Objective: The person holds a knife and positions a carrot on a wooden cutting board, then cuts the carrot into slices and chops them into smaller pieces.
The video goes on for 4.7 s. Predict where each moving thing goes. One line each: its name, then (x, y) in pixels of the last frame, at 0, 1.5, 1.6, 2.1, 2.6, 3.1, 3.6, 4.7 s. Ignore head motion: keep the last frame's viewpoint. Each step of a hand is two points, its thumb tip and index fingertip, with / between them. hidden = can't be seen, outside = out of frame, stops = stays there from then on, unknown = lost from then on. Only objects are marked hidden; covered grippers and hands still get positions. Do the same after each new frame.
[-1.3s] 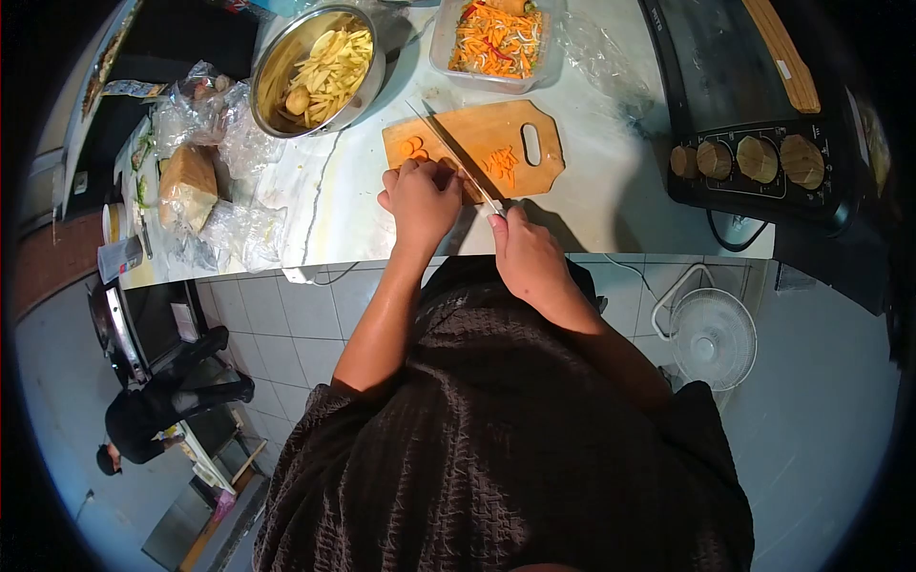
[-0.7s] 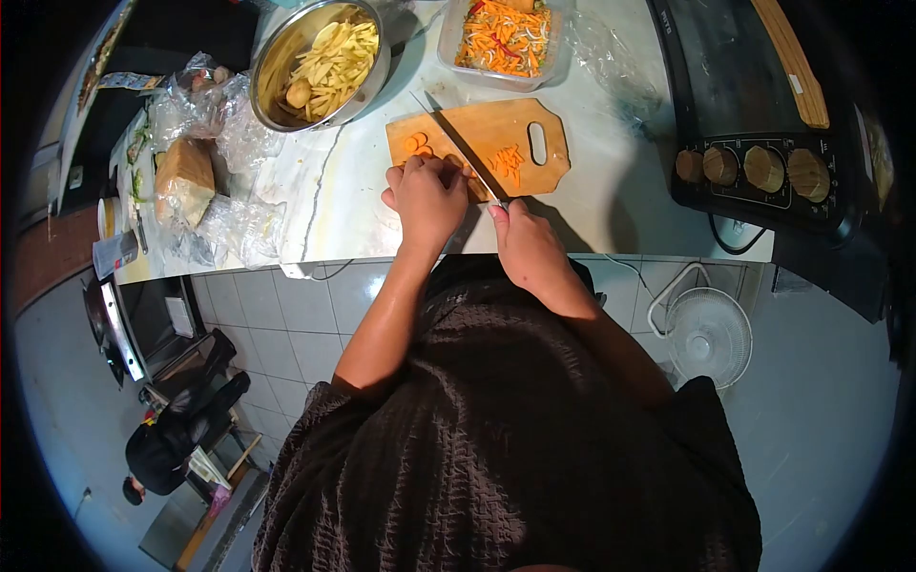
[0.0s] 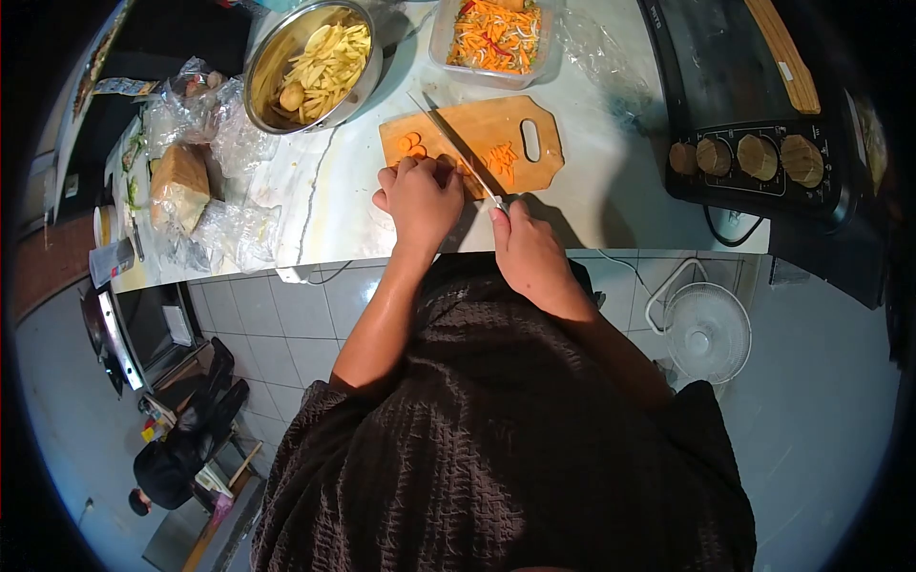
right hand: (496, 209)/(512, 217) (490, 203)/(510, 212) (496, 206)/(515, 215) (490, 210)/(507, 216) (477, 214)/(496, 221) (473, 207)/(494, 214) (488, 210)/(509, 216) (474, 213)/(495, 219)

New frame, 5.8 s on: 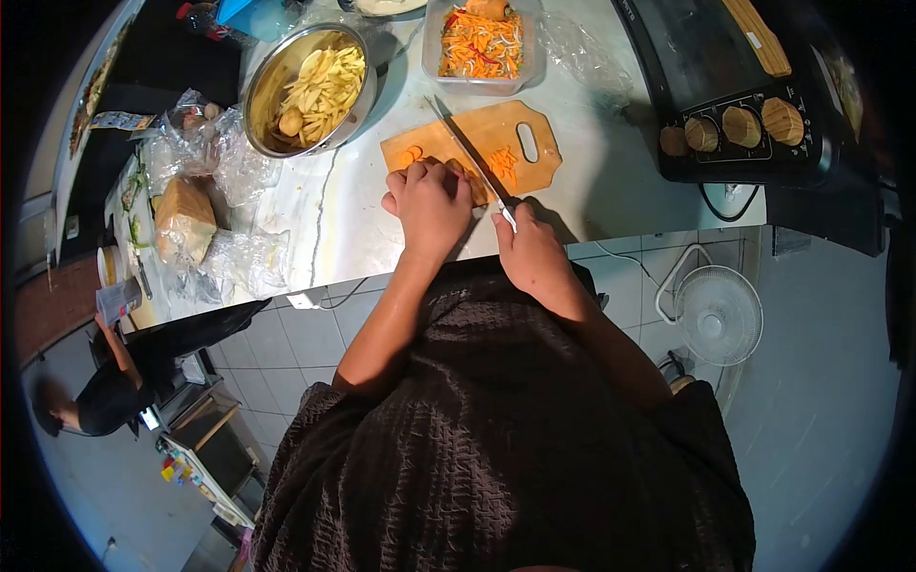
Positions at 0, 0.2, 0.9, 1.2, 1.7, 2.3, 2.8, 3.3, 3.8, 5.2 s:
left hand: (463, 176)/(451, 175) (456, 177)/(446, 175) (459, 172)/(449, 171) (463, 168)/(451, 167) (462, 172)/(452, 171) (462, 172)/(454, 173) (462, 171)/(455, 173) (454, 166)/(445, 166) (446, 158)/(441, 159) (395, 192)/(391, 173)
right hand: (499, 213)/(519, 218) (497, 215)/(517, 219) (495, 212)/(514, 217) (502, 209)/(521, 215) (500, 210)/(519, 216) (497, 209)/(509, 220) (500, 209)/(516, 220) (506, 205)/(523, 216) (516, 205)/(534, 204) (527, 206)/(540, 213)

